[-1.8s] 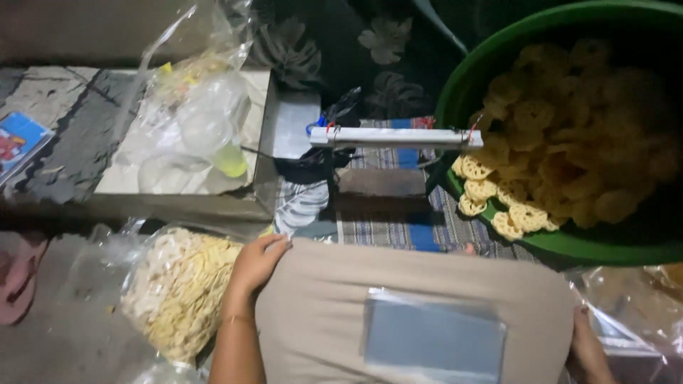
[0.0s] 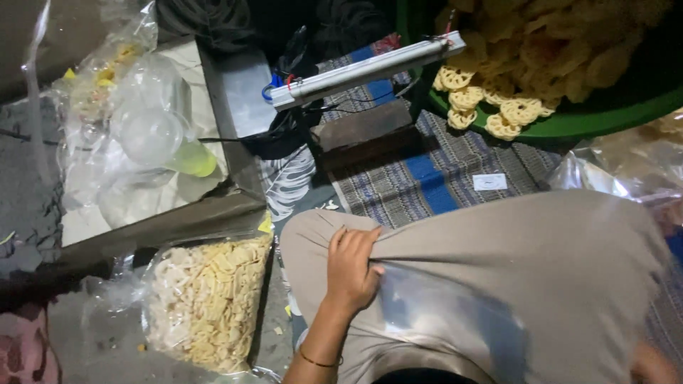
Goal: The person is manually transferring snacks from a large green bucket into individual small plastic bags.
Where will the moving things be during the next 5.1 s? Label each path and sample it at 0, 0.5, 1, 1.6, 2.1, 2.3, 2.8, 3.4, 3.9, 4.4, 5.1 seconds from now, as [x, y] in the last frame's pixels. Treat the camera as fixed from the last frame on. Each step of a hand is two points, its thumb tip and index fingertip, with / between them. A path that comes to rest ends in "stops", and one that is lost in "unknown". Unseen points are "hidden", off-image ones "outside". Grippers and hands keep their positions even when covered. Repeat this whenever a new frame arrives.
stack of clear plastic bags: [448, 316] [448, 316] [420, 269] [399, 257] [345, 273] [346, 274] [344, 284] [324, 287] stops
small clear plastic bag: hidden hidden hidden hidden hidden hidden hidden [417, 268] [448, 237] [464, 242] [449, 235]
left hand: [391, 265]/[382, 230] [393, 253]/[375, 229] [393, 243]/[380, 225] [367, 273]/[366, 245] [324, 269]/[298, 253] [337, 256]/[320, 240] [355, 270]/[356, 249] [391, 251]/[418, 242] [436, 231]/[436, 224] [455, 231]/[457, 221] [430, 224]/[438, 214]

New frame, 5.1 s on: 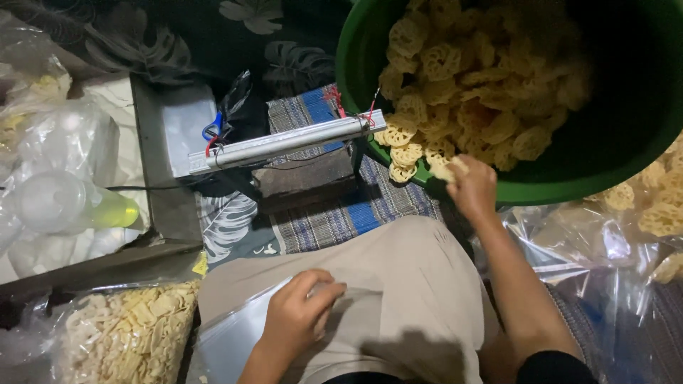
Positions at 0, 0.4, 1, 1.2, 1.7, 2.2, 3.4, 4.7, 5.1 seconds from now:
small clear plastic bag: [350, 315] [369, 289] [340, 305] [343, 302] [337, 285] [348, 303] [343, 310] [353, 302] [352, 297]
handful of wheel-shaped crackers: [446, 163] [391, 236] [333, 269] [341, 271] [336, 251] [348, 301] [341, 321] [340, 315] [339, 311]
handful of wheel-shaped crackers: hidden hidden hidden hidden hidden [420, 181] [444, 155] [374, 267] [364, 265]
left hand: [334, 300]/[341, 291] [347, 284]/[356, 282] [329, 287]/[335, 283] [326, 293]/[335, 292] [318, 294]/[329, 288] [337, 319]/[346, 244] [339, 336]/[324, 260] [352, 335]/[319, 257] [351, 330]/[329, 258]
right hand: [453, 182]/[452, 167] [392, 260]/[390, 232] [348, 288]/[334, 264] [359, 282]/[342, 264] [357, 262]/[345, 225] [368, 279]/[356, 264] [419, 186]/[421, 157] [370, 262]/[368, 253] [374, 253]/[357, 239]

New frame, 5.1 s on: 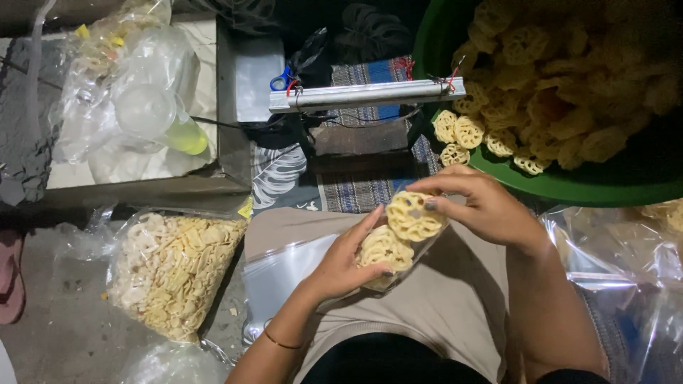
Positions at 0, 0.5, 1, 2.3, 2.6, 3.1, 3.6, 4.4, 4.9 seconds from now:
small clear plastic bag: [399, 243] [398, 245] [403, 276] [388, 210] [386, 192] [378, 181] [365, 171] [359, 149] [358, 148]
handful of wheel-shaped crackers: [384, 254] [385, 259] [403, 302] hidden hidden hidden [363, 189] [360, 171] [360, 169]
handful of wheel-shaped crackers: [415, 215] [407, 234] [404, 260] [386, 195] [385, 187] [377, 176] [365, 160] [358, 136] [357, 135]
left hand: [391, 275]/[380, 207] [389, 266]/[384, 207] [403, 273]/[399, 217] [364, 210]/[366, 208] [360, 184]/[362, 175] [359, 182]/[369, 170] [337, 139]/[336, 141] [324, 112]/[324, 114] [323, 110]/[324, 114]
right hand: [431, 202]/[414, 189] [421, 215]/[416, 215] [410, 227]/[410, 222] [420, 229]/[436, 220] [421, 194]/[423, 184] [411, 180]/[406, 172] [396, 135]/[395, 139] [389, 107]/[388, 110] [389, 105]/[388, 109]

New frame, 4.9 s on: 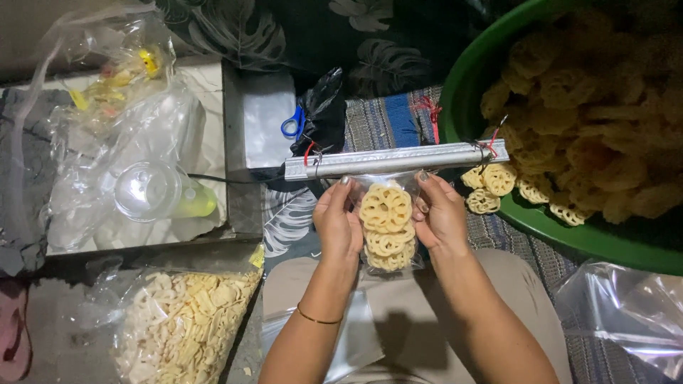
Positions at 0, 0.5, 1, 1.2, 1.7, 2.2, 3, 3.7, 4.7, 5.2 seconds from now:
small clear plastic bag: [386, 224] [412, 290] [434, 361] outside [446, 365] hidden hidden hidden hidden hidden
small clear plastic bag: hidden hidden hidden hidden hidden hidden [403, 358] outside [429, 332] [420, 334]
handful of wheel-shaped crackers: [390, 249] hidden hidden hidden outside hidden hidden hidden hidden hidden
handful of wheel-shaped crackers: [385, 209] [403, 263] [435, 358] outside [435, 338] hidden hidden hidden hidden hidden
handful of wheel-shaped crackers: hidden hidden hidden hidden [510, 213] [510, 213] [510, 213] [510, 213] [489, 177] [541, 227]
left hand: [347, 180]/[347, 183] [399, 267]/[398, 273] [371, 360]/[363, 349] outside/[417, 377] outside/[372, 313] outside/[360, 369] [380, 334]/[405, 324] outside [424, 335]/[413, 335] [417, 321]/[411, 320]
right hand: [421, 176]/[420, 179] [413, 273]/[413, 257] [427, 379]/[473, 280] outside/[454, 328] [479, 367]/[451, 316] outside/[672, 304] [453, 333]/[456, 266] [463, 378]/[466, 376] [480, 195]/[473, 169] [518, 232]/[539, 202]

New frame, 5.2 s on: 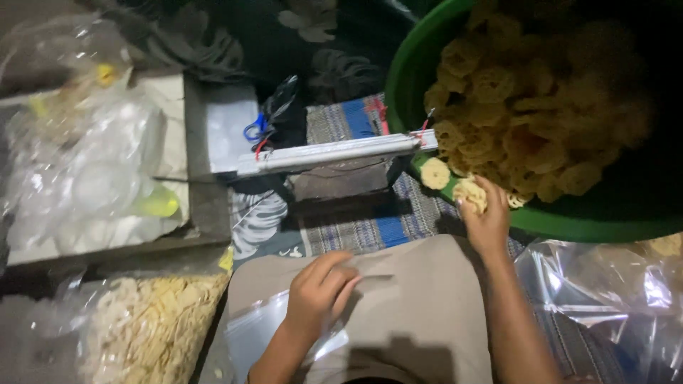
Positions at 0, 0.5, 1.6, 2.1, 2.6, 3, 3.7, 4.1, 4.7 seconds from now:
small clear plastic bag: [361, 290] [370, 322] [391, 317] [386, 335] [364, 313] [371, 298] [369, 307] [368, 320] [370, 329]
handful of wheel-shaped crackers: [470, 194] [374, 322] [378, 335] [377, 349] [360, 323] [358, 312] [344, 345] hidden hidden
handful of wheel-shaped crackers: hidden [437, 191] [437, 191] [437, 191] [445, 170] [419, 235] [365, 310] [357, 334] [348, 316]
left hand: [359, 280]/[352, 278] [366, 313]/[365, 315] [373, 354]/[386, 277] [381, 354]/[393, 295] [362, 341]/[365, 286] [375, 334]/[358, 269] [373, 355]/[359, 283] [341, 339]/[348, 299] [347, 343]/[340, 353]
right hand: [459, 206]/[474, 177] [391, 310]/[371, 280] [413, 303]/[387, 291] [409, 285]/[403, 284] [432, 206]/[441, 183] [440, 249]/[453, 212] [399, 297]/[393, 282] [405, 316]/[394, 310] [388, 360]/[402, 344]

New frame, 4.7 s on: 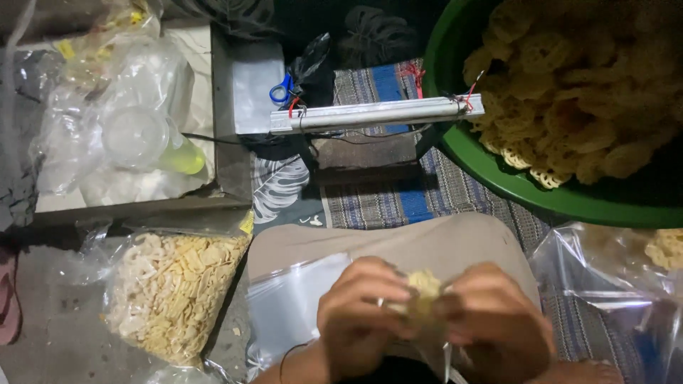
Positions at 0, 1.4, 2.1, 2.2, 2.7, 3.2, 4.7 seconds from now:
small clear plastic bag: [425, 304] [379, 201] [376, 174] [376, 173] [378, 168] [379, 171] [496, 375]
handful of wheel-shaped crackers: hidden [373, 224] [373, 198] [373, 196] [375, 194] [379, 197] hidden
handful of wheel-shaped crackers: [423, 288] [381, 188] [376, 156] [377, 154] [379, 151] [380, 153] outside
left hand: [401, 316]/[394, 325] [357, 169]/[354, 170] [342, 139]/[342, 141] [342, 139]/[341, 140] [345, 135]/[344, 137] [343, 137]/[342, 141] outside
right hand: [441, 335]/[461, 321] [413, 164]/[413, 167] [411, 134]/[409, 133] [412, 133]/[410, 132] [413, 127]/[412, 129] [414, 129]/[413, 130] [513, 310]/[474, 288]

